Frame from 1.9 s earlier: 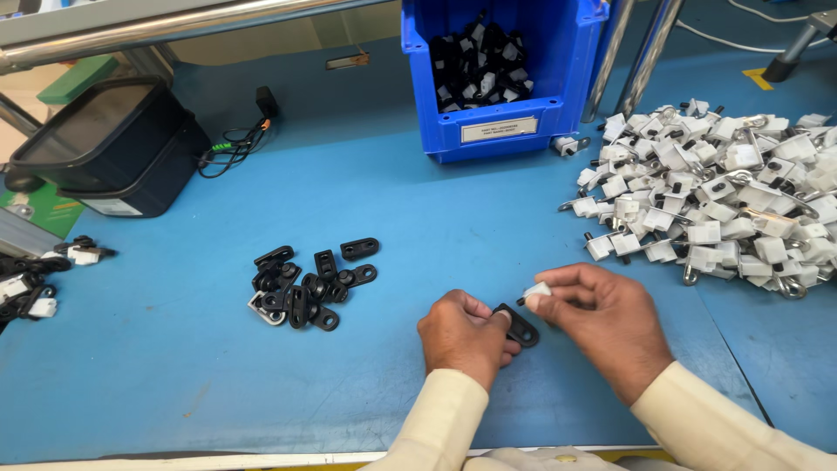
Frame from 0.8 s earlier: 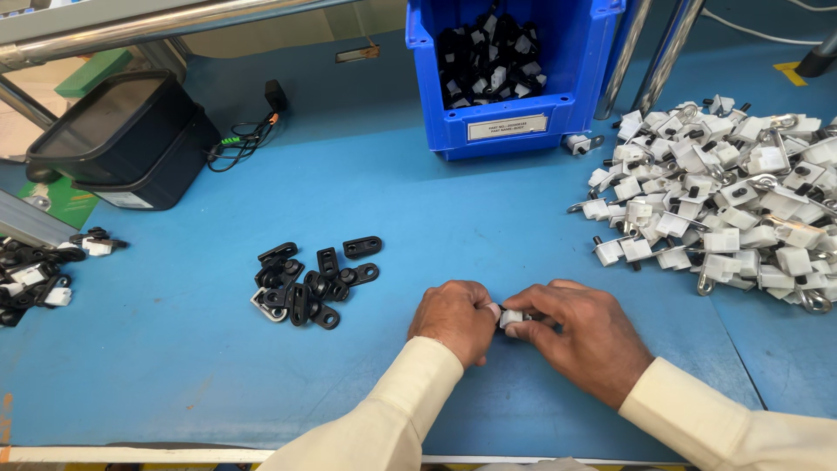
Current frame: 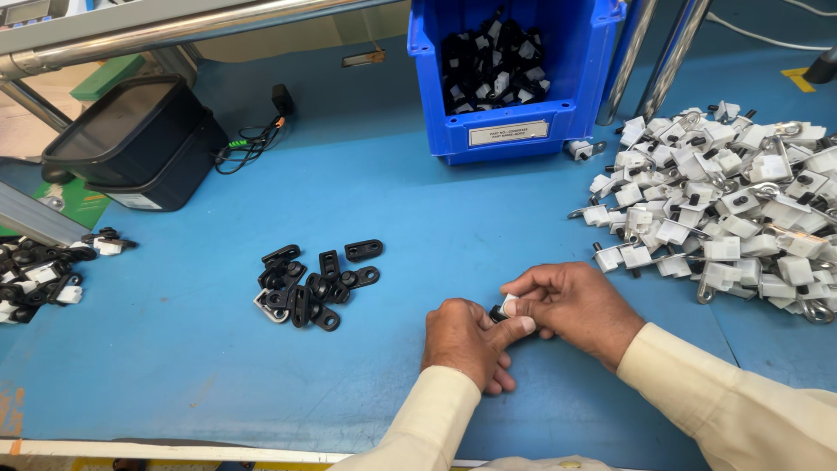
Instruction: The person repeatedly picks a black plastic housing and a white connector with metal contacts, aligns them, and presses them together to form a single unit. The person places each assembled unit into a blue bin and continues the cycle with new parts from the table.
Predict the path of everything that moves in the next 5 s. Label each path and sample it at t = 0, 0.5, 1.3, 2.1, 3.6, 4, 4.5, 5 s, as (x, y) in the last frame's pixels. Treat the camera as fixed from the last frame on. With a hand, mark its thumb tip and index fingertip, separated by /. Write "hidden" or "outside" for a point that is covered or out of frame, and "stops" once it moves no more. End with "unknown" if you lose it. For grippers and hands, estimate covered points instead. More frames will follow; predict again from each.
black plastic housing: (500, 315) (507, 330) (513, 328) (523, 337) (501, 325) (510, 324) (523, 303) (531, 293)
white connector with metal contact: (510, 305) (505, 307) (512, 308) (504, 320) (497, 315) (505, 313) (524, 307) (535, 297)
left hand: (528, 325)/(499, 345) (497, 312)/(499, 340) (520, 320)/(516, 340) (516, 334)/(502, 311) (508, 323)/(493, 307) (514, 324)/(499, 306) (505, 305)/(511, 308) (529, 301)/(524, 309)
right hand: (510, 304)/(505, 299) (507, 311)/(505, 295) (504, 296)/(513, 309) (510, 299)/(525, 327) (520, 327)/(517, 318) (524, 323)/(520, 337) (554, 285)/(542, 307) (545, 294)/(541, 314)

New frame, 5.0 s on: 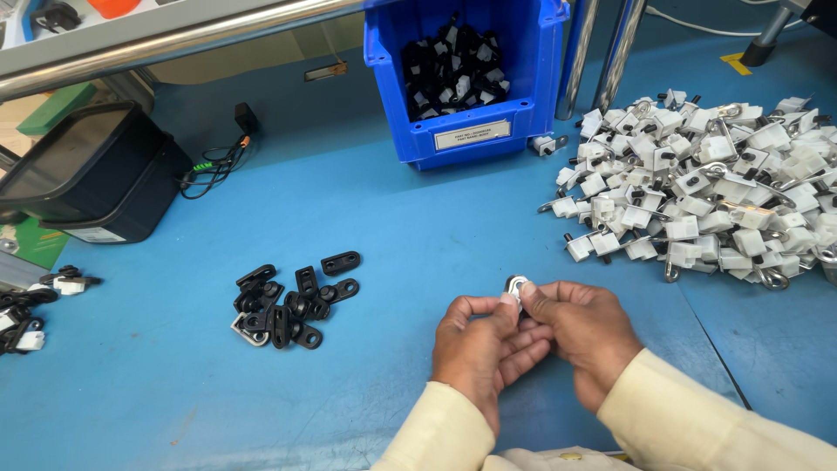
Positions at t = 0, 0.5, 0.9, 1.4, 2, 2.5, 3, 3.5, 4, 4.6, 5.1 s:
black plastic housing: (511, 289) (509, 289) (512, 299) (507, 297) (503, 302) (507, 311) (515, 312) (514, 318) (521, 317) (512, 314) (510, 319)
white connector with metal contact: (515, 292) (511, 290) (512, 297) (512, 296) (511, 299) (513, 311) (513, 313) (521, 316) (518, 316) (516, 305) (504, 309)
left hand: (510, 297)/(506, 305) (501, 293)/(508, 302) (503, 296)/(517, 307) (507, 298)/(508, 305) (514, 305)/(509, 314) (519, 313)/(512, 323) (515, 317)/(512, 330) (521, 321)/(515, 327) (510, 315)/(514, 327) (519, 329)/(499, 299) (493, 363)/(483, 336)
right hand: (525, 289)/(523, 308) (521, 293)/(518, 306) (533, 280)/(524, 308) (529, 283)/(522, 302) (522, 284)/(520, 307) (518, 287)/(524, 314) (527, 282)/(524, 308) (517, 282)/(519, 305) (532, 317)/(520, 302) (535, 310)/(526, 292) (528, 297)/(505, 289)

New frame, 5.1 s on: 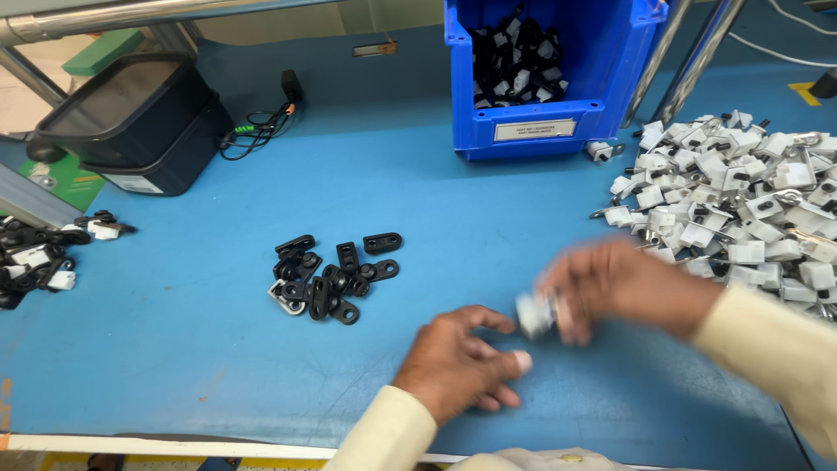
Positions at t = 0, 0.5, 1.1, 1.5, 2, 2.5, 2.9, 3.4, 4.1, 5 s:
black plastic housing: (382, 242) (382, 243) (469, 291) (495, 310) (496, 312) (555, 333) (551, 332) (533, 328) stops
white connector with metal contact: (626, 259) (626, 258) (589, 319) (574, 292) (559, 291) (551, 308) (545, 309) (539, 323) (530, 307) (528, 307)
left hand: (518, 364)/(509, 336) (366, 246)/(359, 232) (453, 301)/(465, 273) (474, 298)/(464, 284) (482, 306)/(469, 303) (534, 324)/(518, 319) (529, 323)/(517, 333) (515, 314)/(515, 334) (562, 328)/(524, 351) (536, 322)/(523, 344)
right hand: (561, 302)/(537, 291) (622, 252)/(627, 225) (607, 326)/(598, 291) (572, 307)/(571, 272) (558, 296)/(559, 274) (549, 314)/(551, 290) (544, 320)/(543, 294) (546, 332)/(539, 312) (530, 312)/(527, 300) (523, 306)/(522, 301)

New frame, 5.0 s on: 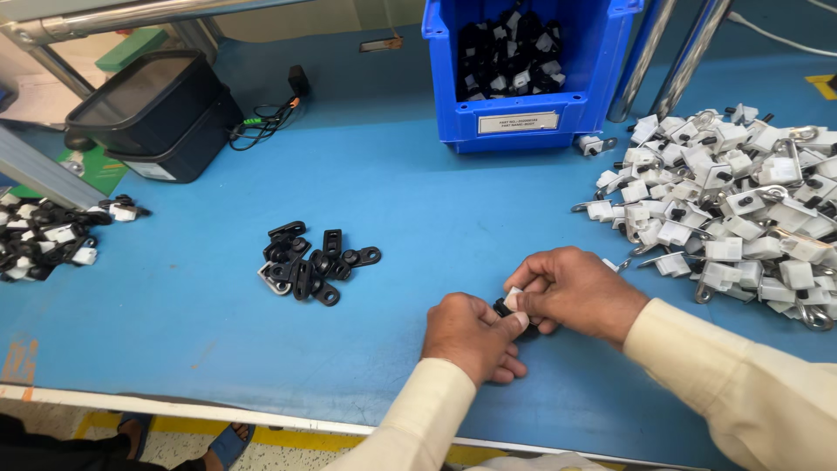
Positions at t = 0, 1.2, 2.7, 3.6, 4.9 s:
black plastic housing: (511, 315) (505, 318) (526, 304) (533, 320) (545, 306)
white connector with metal contact: (514, 300) (506, 307) (524, 305) (532, 317) (548, 311)
left hand: (521, 315)/(508, 336) (517, 322)/(506, 327) (535, 322)/(524, 288) (543, 323)/(524, 311) (546, 315)/(548, 323)
right hand: (511, 299)/(511, 294) (514, 280)/(519, 306) (543, 303)/(538, 321) (547, 313)/(547, 323) (563, 301)/(556, 322)

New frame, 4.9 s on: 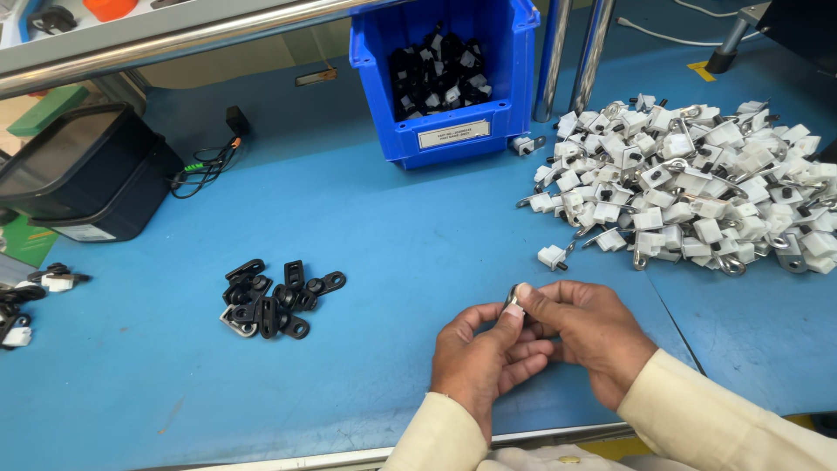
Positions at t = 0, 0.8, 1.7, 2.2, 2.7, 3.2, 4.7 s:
black plastic housing: (511, 300) (516, 313) (518, 321) (520, 311) (529, 307) (526, 301) (540, 302)
white connector with metal contact: (514, 304) (524, 310) (525, 322) (527, 311) (534, 307) stops
left hand: (512, 308)/(516, 315) (529, 315)/(516, 322) (533, 329)/(518, 336) (528, 312)/(521, 327) (533, 311)/(525, 324) (541, 307)/(525, 318) (532, 300)/(527, 317)
right hand: (527, 291)/(524, 313) (530, 290)/(531, 312) (527, 287)/(534, 316) (530, 289)/(535, 320) (552, 273)/(545, 305) (546, 280)/(542, 305) (556, 318)/(529, 280)

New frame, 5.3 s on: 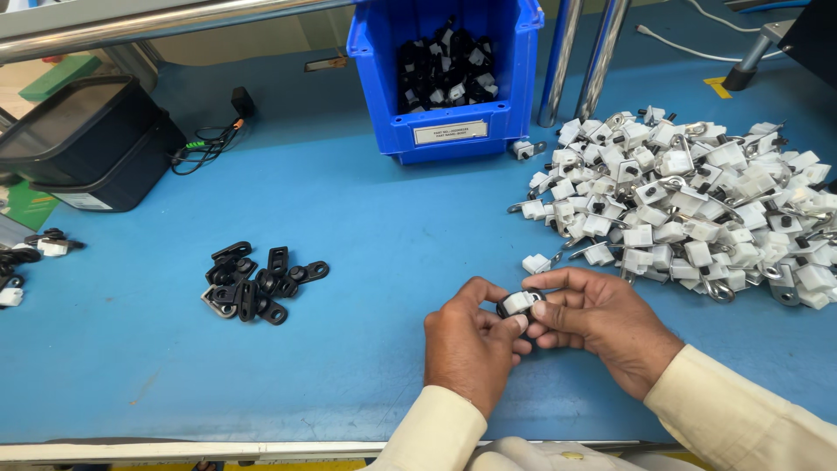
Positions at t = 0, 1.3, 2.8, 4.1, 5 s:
black plastic housing: (310, 272) (339, 233) (513, 331) (495, 335) (488, 318)
white connector with metal contact: (536, 264) (559, 280) (518, 299) (499, 323) (498, 311)
left hand: (520, 320)/(513, 306) (352, 247)/(338, 238) (503, 313)/(489, 316) (472, 320)/(484, 313) (517, 334)/(477, 350)
right hand: (538, 301)/(528, 288) (545, 294)/(562, 278) (515, 305)/(524, 292) (504, 340)/(504, 311) (507, 315)/(497, 299)

